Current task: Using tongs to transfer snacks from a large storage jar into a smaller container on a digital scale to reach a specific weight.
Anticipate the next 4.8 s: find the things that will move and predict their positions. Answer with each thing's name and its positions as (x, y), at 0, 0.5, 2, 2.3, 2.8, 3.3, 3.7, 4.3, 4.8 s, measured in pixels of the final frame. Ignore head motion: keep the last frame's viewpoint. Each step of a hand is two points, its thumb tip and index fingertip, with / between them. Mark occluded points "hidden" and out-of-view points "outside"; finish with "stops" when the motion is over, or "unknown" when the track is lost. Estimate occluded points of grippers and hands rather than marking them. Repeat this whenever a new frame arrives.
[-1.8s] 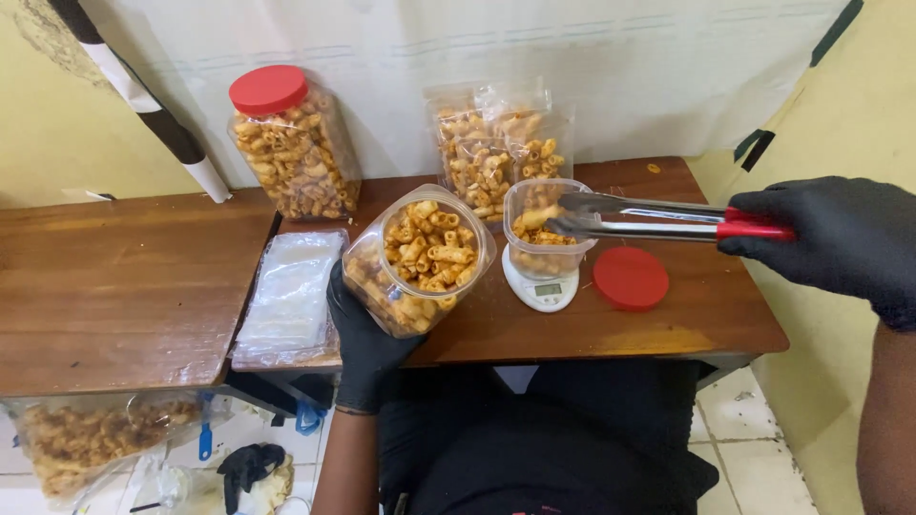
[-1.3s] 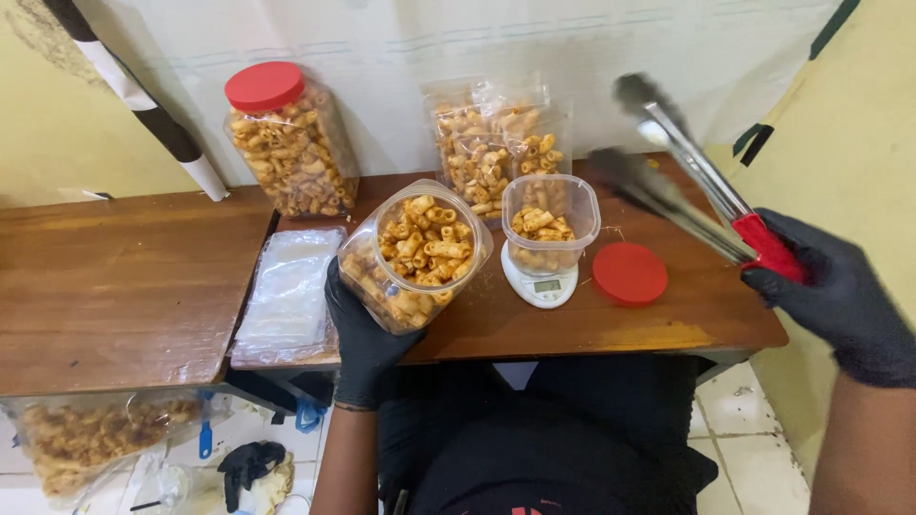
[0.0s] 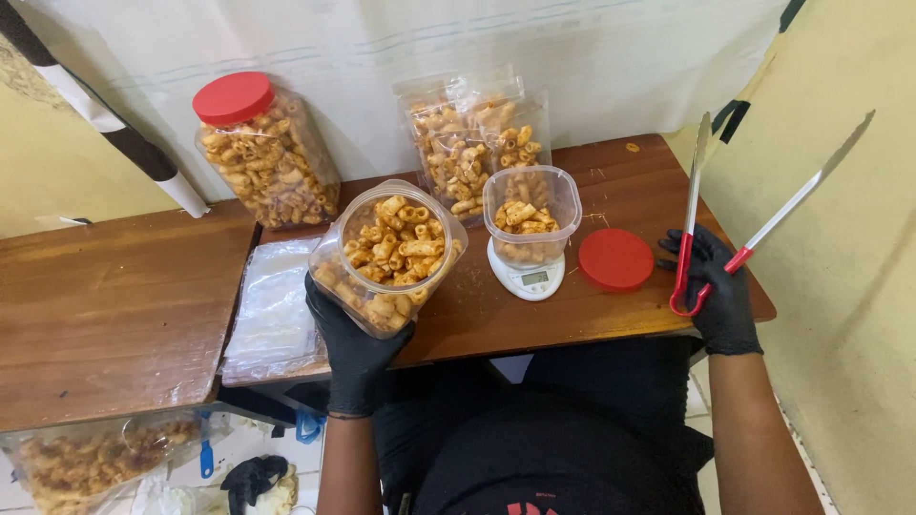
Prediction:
open clear snack jar: (386, 259) (386, 259) (399, 263) (406, 267) (414, 273) (414, 274) (409, 269) stops
metal tongs with red handles: (737, 222) (755, 221) (732, 215) (655, 218) (599, 265) (584, 249) (590, 223) (639, 192) (607, 256)
left hand: (415, 317)/(318, 266) (415, 319)/(316, 267) (421, 320)/(328, 266) (425, 323)/(336, 270) (427, 325)/(350, 277) (428, 324)/(350, 278) (427, 322)/(345, 272) (422, 318)/(331, 268) (422, 318)/(337, 267)
right hand: (687, 266)/(683, 227) (706, 275)/(711, 219) (731, 252)/(687, 252) (683, 284)/(672, 267) (633, 299)/(650, 247) (582, 271)/(626, 249) (639, 241)/(640, 200) (676, 214)/(695, 206) (675, 294)/(664, 234)

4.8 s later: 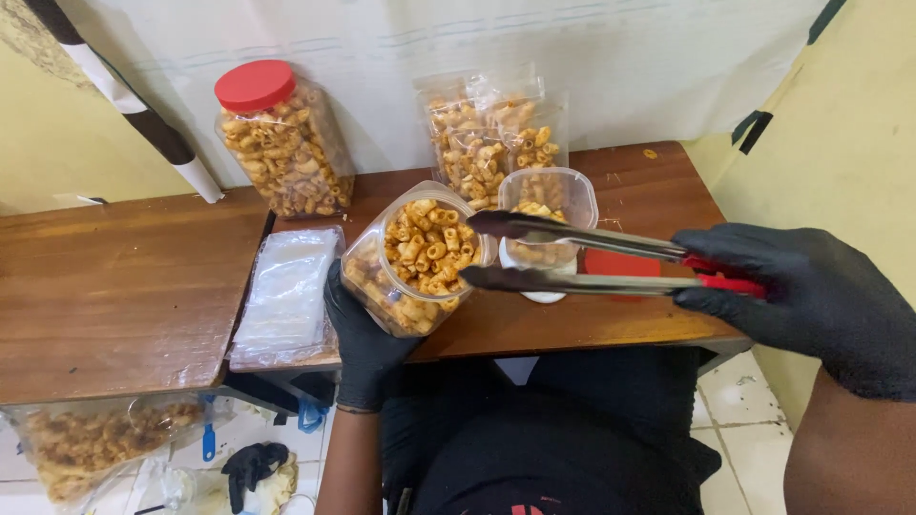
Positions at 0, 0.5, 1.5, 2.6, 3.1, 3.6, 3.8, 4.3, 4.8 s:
metal tongs with red handles: (623, 262) (565, 254) (584, 255) (620, 267) (557, 258) (636, 226) (676, 202) (653, 224) (608, 273)
left hand: (432, 314)/(351, 259) (439, 325)/(363, 271) (437, 324)/(359, 272) (436, 319)/(356, 265) (437, 323)/(366, 274) (436, 320)/(361, 270) stops
right hand: (691, 304)/(682, 242) (598, 289)/(603, 232) (654, 289)/(643, 243) (678, 313)/(675, 252) (566, 286)/(598, 255) (707, 261)/(705, 219) (727, 242)/(741, 211) (702, 268)/(714, 227) (674, 315)/(669, 248)

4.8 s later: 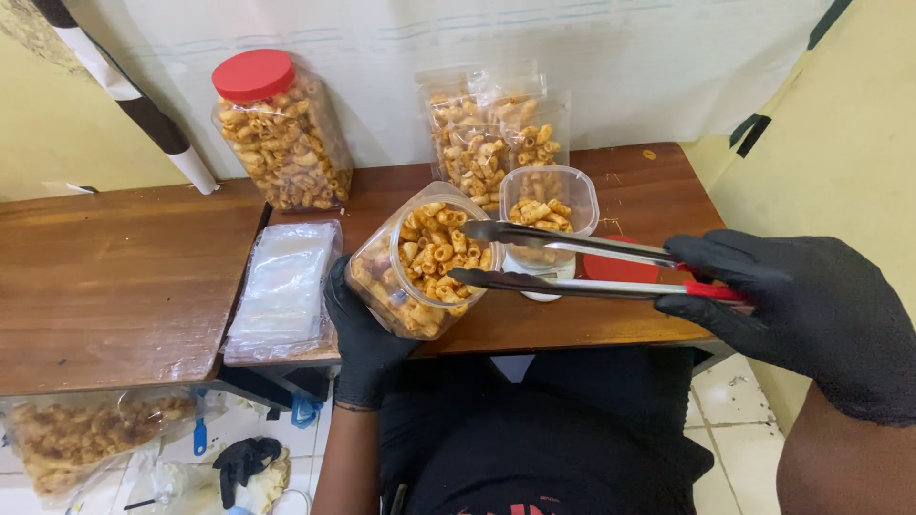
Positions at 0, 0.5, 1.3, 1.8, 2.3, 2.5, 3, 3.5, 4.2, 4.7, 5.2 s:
open clear snack jar: (424, 262) (428, 266) (423, 261) (420, 258) (421, 259) (423, 261) (423, 263) (439, 275) (443, 281) (442, 279) (435, 271)
metal tongs with red handles: (613, 270) (556, 270) (643, 222) (652, 210) (630, 270) (616, 276) (606, 286) (576, 281) (623, 289) (615, 284) (679, 221)
right hand: (678, 313)/(675, 246) (579, 293)/(612, 265) (708, 256)/(710, 203) (697, 245)/(709, 214) (703, 319)/(702, 242) (691, 325)/(691, 252) (678, 335)/(673, 262) (603, 310)/(608, 267) (639, 314)/(662, 296) (619, 300)/(661, 297) (732, 256)/(741, 224)

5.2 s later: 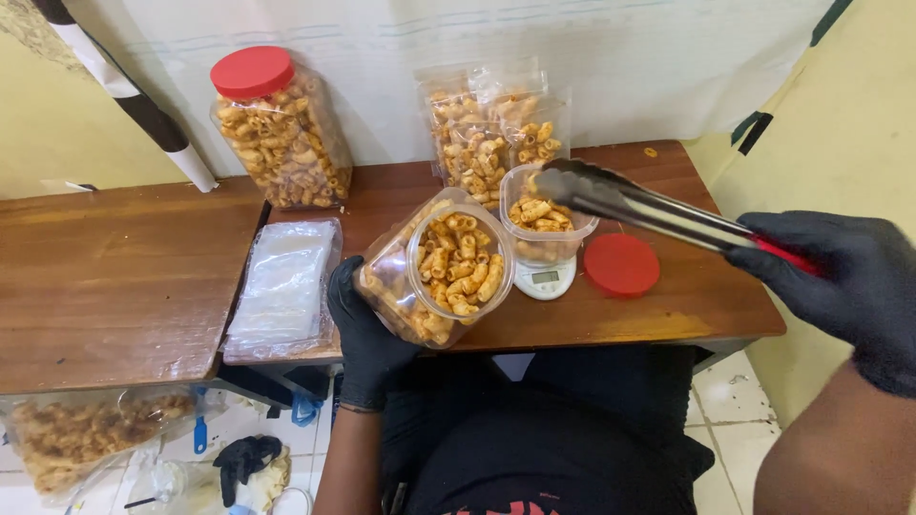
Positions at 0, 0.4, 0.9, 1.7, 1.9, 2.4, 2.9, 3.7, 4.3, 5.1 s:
open clear snack jar: (434, 269) (432, 267) (427, 265) (425, 260) (422, 261) (423, 262) (385, 234) (363, 222) stops
metal tongs with red handles: (680, 219) (667, 207) (680, 316) (621, 208) (655, 211) (733, 237) (727, 238) (729, 238) (701, 236) (690, 263)
left hand: (437, 319)/(360, 266) (438, 323)/(358, 267) (440, 320)/(359, 264) (438, 313)/(357, 258) (436, 312)/(357, 260) (436, 315)/(356, 262) (426, 291)/(331, 253) (429, 295)/(321, 274) stops
right hand: (733, 254)/(742, 221) (716, 247)/(703, 242) (723, 360)/(722, 321) (657, 251)/(666, 223) (686, 259)/(691, 233) (763, 257)/(690, 258) (756, 256)/(683, 260) (749, 261)/(686, 260) (695, 271)/(737, 282) (581, 295)/(615, 272)

